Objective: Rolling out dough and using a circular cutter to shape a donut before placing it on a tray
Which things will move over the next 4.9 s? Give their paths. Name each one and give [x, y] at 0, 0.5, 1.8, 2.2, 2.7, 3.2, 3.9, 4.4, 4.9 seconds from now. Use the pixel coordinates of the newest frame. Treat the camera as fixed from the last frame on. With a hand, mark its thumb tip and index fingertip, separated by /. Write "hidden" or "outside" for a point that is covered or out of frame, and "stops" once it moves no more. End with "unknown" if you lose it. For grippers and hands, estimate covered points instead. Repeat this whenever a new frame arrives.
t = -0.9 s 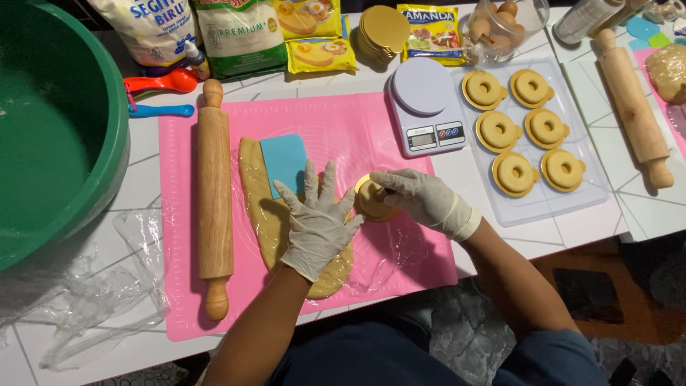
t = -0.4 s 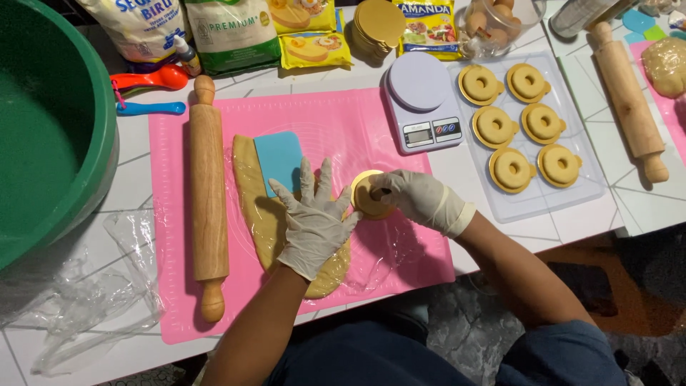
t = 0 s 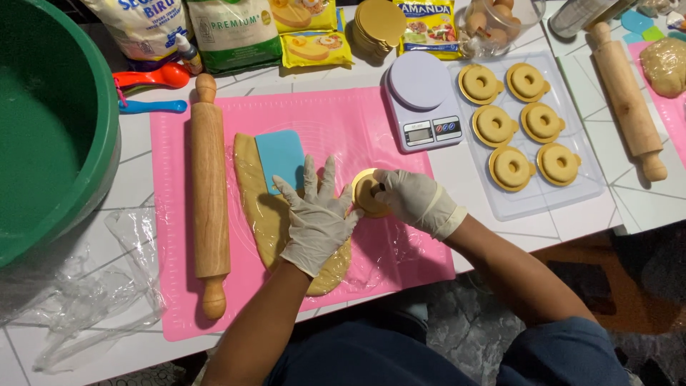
small metal tube cutter: [376, 190] [377, 191] [393, 175] [350, 123] [312, 154] [327, 150] [315, 150] [337, 139] [360, 129]
left hand: [359, 216]/[350, 190] [360, 214]/[348, 189] [362, 213]/[350, 187] [361, 215]/[349, 190] [320, 171]/[295, 141] [324, 165]/[317, 144] [313, 159]/[311, 137] [273, 146]/[262, 143] [262, 149]/[253, 137]
right hand: [378, 200]/[373, 182] [373, 181]/[378, 186] [392, 179]/[383, 164] [342, 135]/[332, 105] [311, 138]/[321, 129] [361, 78]/[328, 62] [320, 146]/[312, 129] [350, 130]/[347, 114] [377, 136]/[368, 119]

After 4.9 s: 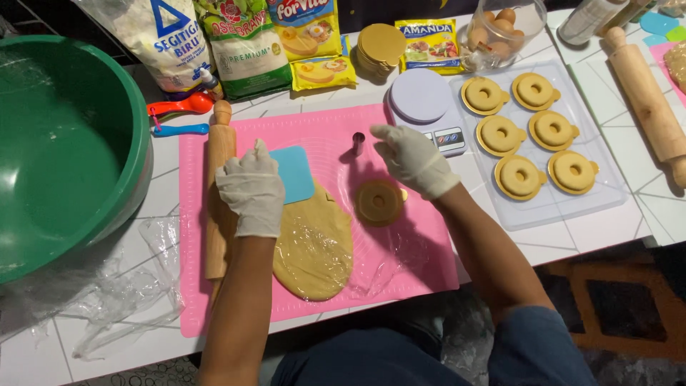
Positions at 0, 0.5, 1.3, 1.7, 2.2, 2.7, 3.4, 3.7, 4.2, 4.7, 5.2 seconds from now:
dough donut on gold base: [379, 202] [378, 202] [330, 162] [327, 160] [331, 164] [463, 175] [564, 207] stops
left hand: [270, 163]/[263, 153] [361, 221]/[350, 200] [305, 177]/[302, 157] [303, 180]/[300, 156] [303, 180]/[301, 157] [310, 200]/[304, 181] [312, 203]/[303, 184] [311, 203]/[302, 183] [304, 202]/[295, 184] [288, 192]/[279, 173] [293, 196]/[287, 174]
right hand: [376, 148]/[367, 133] [403, 199]/[400, 197] [354, 152]/[355, 147] [352, 151]/[351, 143] [357, 155]/[356, 146] [487, 163]/[486, 152] [589, 205]/[584, 196] [584, 202]/[583, 193] [592, 184]/[593, 178] [385, 175]/[378, 153] [361, 186]/[353, 159]

